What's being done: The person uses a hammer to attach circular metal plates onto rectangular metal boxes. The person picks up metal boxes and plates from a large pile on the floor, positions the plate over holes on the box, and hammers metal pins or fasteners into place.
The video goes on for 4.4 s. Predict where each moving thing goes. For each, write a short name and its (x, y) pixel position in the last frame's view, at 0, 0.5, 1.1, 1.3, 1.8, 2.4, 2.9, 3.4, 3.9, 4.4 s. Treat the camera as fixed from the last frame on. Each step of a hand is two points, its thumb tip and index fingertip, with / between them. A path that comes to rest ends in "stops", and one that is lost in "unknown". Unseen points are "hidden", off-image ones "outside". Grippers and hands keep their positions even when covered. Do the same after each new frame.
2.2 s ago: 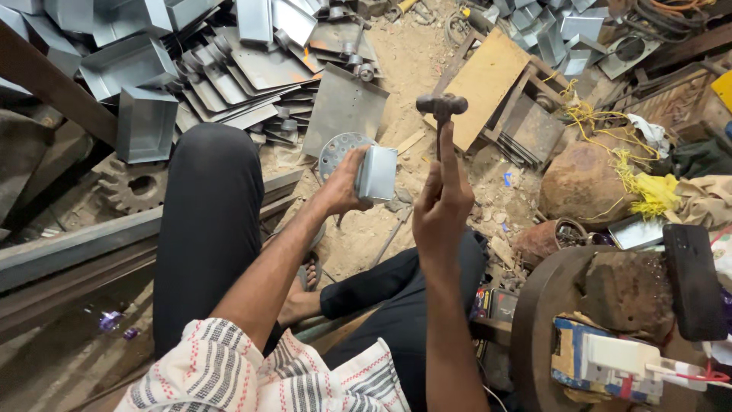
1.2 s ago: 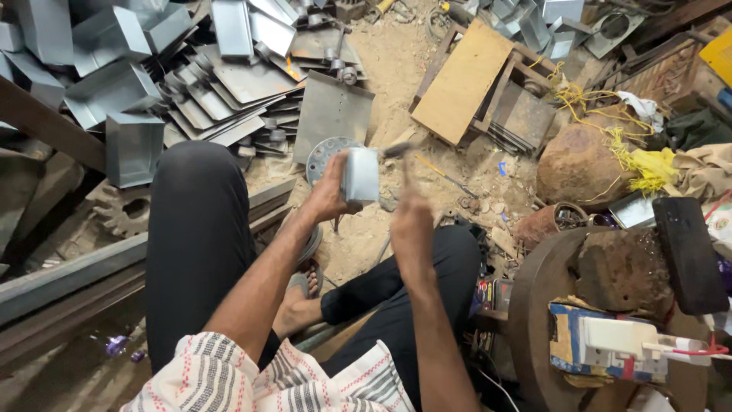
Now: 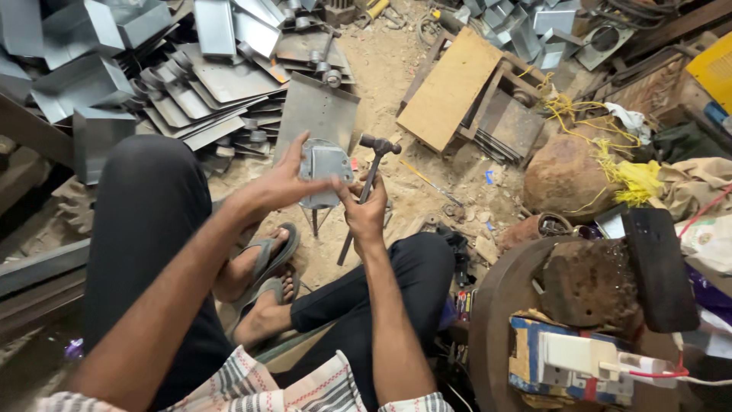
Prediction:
ball-peen hammer: (368, 183) (375, 182) (335, 176) (328, 179) (327, 175) (325, 185) (333, 187) (380, 185) (394, 185) (402, 207)
rectangular sheet-metal box: (325, 174) (315, 146) (324, 146) (328, 148) (327, 152) (323, 165) (323, 172) (323, 158) (345, 157) (332, 99)
left hand: (337, 181)/(306, 128) (305, 181)/(332, 117) (302, 151)/(339, 116) (301, 148)/(340, 115) (300, 152)/(340, 117) (307, 164)/(338, 136) (289, 171)/(333, 143) (299, 178)/(302, 105) (326, 125)/(302, 124) (302, 83)/(281, 74)
right hand: (336, 181)/(356, 177) (373, 192)/(368, 188) (343, 200)/(336, 167) (344, 208)/(329, 173) (343, 206)/(332, 170) (336, 209)/(324, 176) (341, 202)/(340, 170) (373, 181)/(370, 190) (411, 178)/(386, 178) (429, 190)/(403, 192)

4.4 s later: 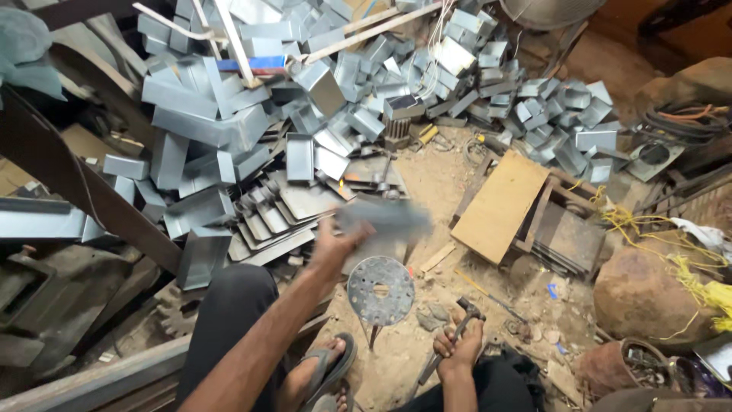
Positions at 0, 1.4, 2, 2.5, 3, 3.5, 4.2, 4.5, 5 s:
ball-peen hammer: (456, 332) (393, 320) (386, 316) (386, 316) (405, 304) (435, 327) (423, 305) (450, 318) (442, 313)
rectangular sheet-metal box: (383, 220) (353, 139) stops
rectangular sheet-metal box: (204, 257) (204, 257) (207, 248) (209, 255) (269, 239) (371, 287) (378, 292) (382, 297) (369, 297)
left hand: (366, 228)/(345, 213) (377, 301)/(389, 273) (221, 228)/(201, 218) (201, 269)/(183, 249) (273, 238)/(261, 212) (372, 292)/(378, 271) (379, 312)/(379, 287) (388, 328)/(379, 281) (391, 327)/(365, 269)
right hand: (484, 315)/(457, 315) (386, 324)/(408, 294) (386, 328)/(421, 306) (382, 330)/(421, 309) (399, 315)/(421, 303) (432, 339)/(444, 314) (415, 327)/(424, 295) (440, 335)/(458, 307) (437, 331)/(451, 301)

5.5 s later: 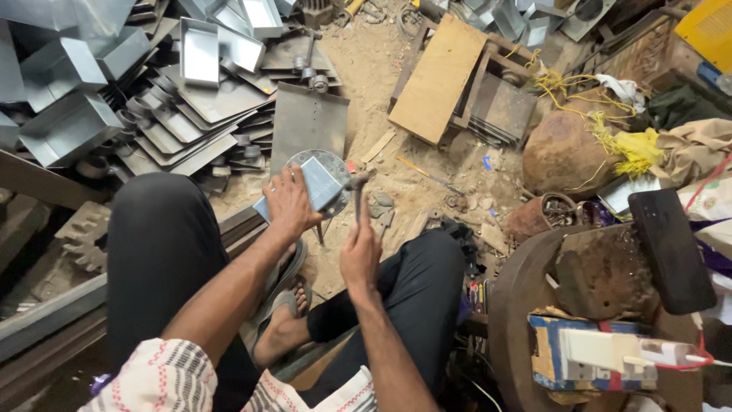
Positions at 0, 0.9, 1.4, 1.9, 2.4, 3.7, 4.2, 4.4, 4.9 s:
ball-peen hammer: (358, 203) (376, 216) (379, 200) (408, 201) (394, 219) (356, 199) (345, 183) (323, 196) (331, 185)
rectangular sheet-metal box: (302, 191) (330, 159) (322, 170) (325, 172) (322, 174) (319, 221) stops
left hand: (319, 219)/(292, 166) (343, 195)/(305, 141) (337, 200)/(303, 152) (334, 203)/(303, 151) (335, 204)/(305, 151) (327, 202)/(281, 207) (326, 204)/(297, 217) (323, 206)/(300, 219) (323, 206)/(292, 213)
right hand: (354, 230)/(362, 192) (370, 229)/(382, 207) (376, 216)/(387, 188) (388, 227)/(399, 206) (385, 237)/(401, 213) (356, 228)/(358, 192) (350, 217)/(347, 180) (342, 219)/(326, 178) (339, 210)/(332, 176)

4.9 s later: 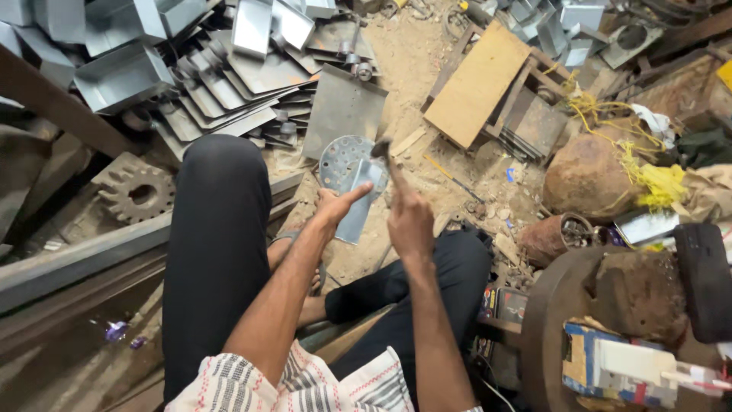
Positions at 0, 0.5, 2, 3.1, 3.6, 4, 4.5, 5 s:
ball-peen hammer: (390, 168) (400, 161) (426, 193) (406, 193) (399, 197) stops
rectangular sheet-metal box: (359, 201) (361, 204) (355, 190) (372, 173) stops
left hand: (369, 188)/(331, 191) (373, 188)/(323, 190) (377, 195)/(328, 163) (371, 202)/(365, 140) (363, 208)/(370, 148) stops
right hand: (392, 194)/(393, 159) (405, 192)/(401, 157) (420, 204)/(411, 207) (384, 197)/(393, 194) (383, 200)/(386, 196) stops

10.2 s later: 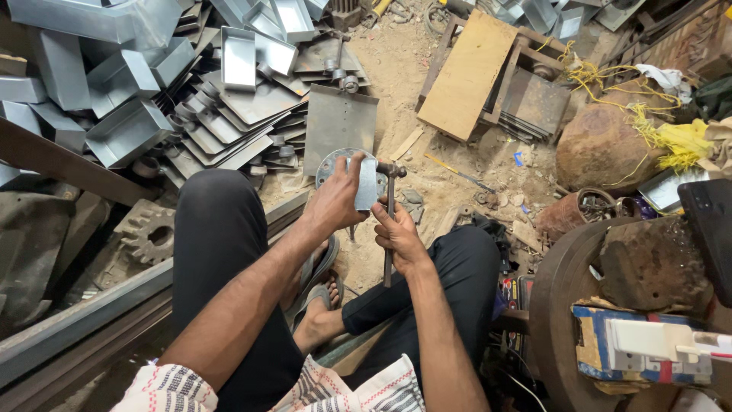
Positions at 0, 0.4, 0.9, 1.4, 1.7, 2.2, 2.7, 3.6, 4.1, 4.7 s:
ball-peen hammer: (390, 203) (390, 202) (390, 202) (389, 201) (390, 201) (389, 202) (401, 200) (436, 207) (442, 190) (432, 211)
rectangular sheet-metal box: (365, 184) (365, 183) (364, 184) (364, 184) (364, 184) (364, 185) (368, 184) (365, 173) (363, 175) (341, 187)
left hand: (359, 217)/(360, 154) (362, 215)/(361, 154) (361, 215)/(362, 155) (359, 216)/(360, 156) (360, 215)/(361, 155) (359, 216)/(360, 154) (355, 214)/(354, 153) (365, 207)/(342, 148) (366, 205)/(339, 147) (364, 212)/(365, 148)
right hand: (376, 207)/(377, 201) (376, 207)/(378, 200) (375, 207)/(376, 201) (375, 207)/(376, 200) (374, 206)/(376, 200) (376, 207)/(377, 200) (384, 205)/(393, 198) (422, 221)/(421, 213) (431, 200)/(431, 195) (429, 214)/(426, 215)

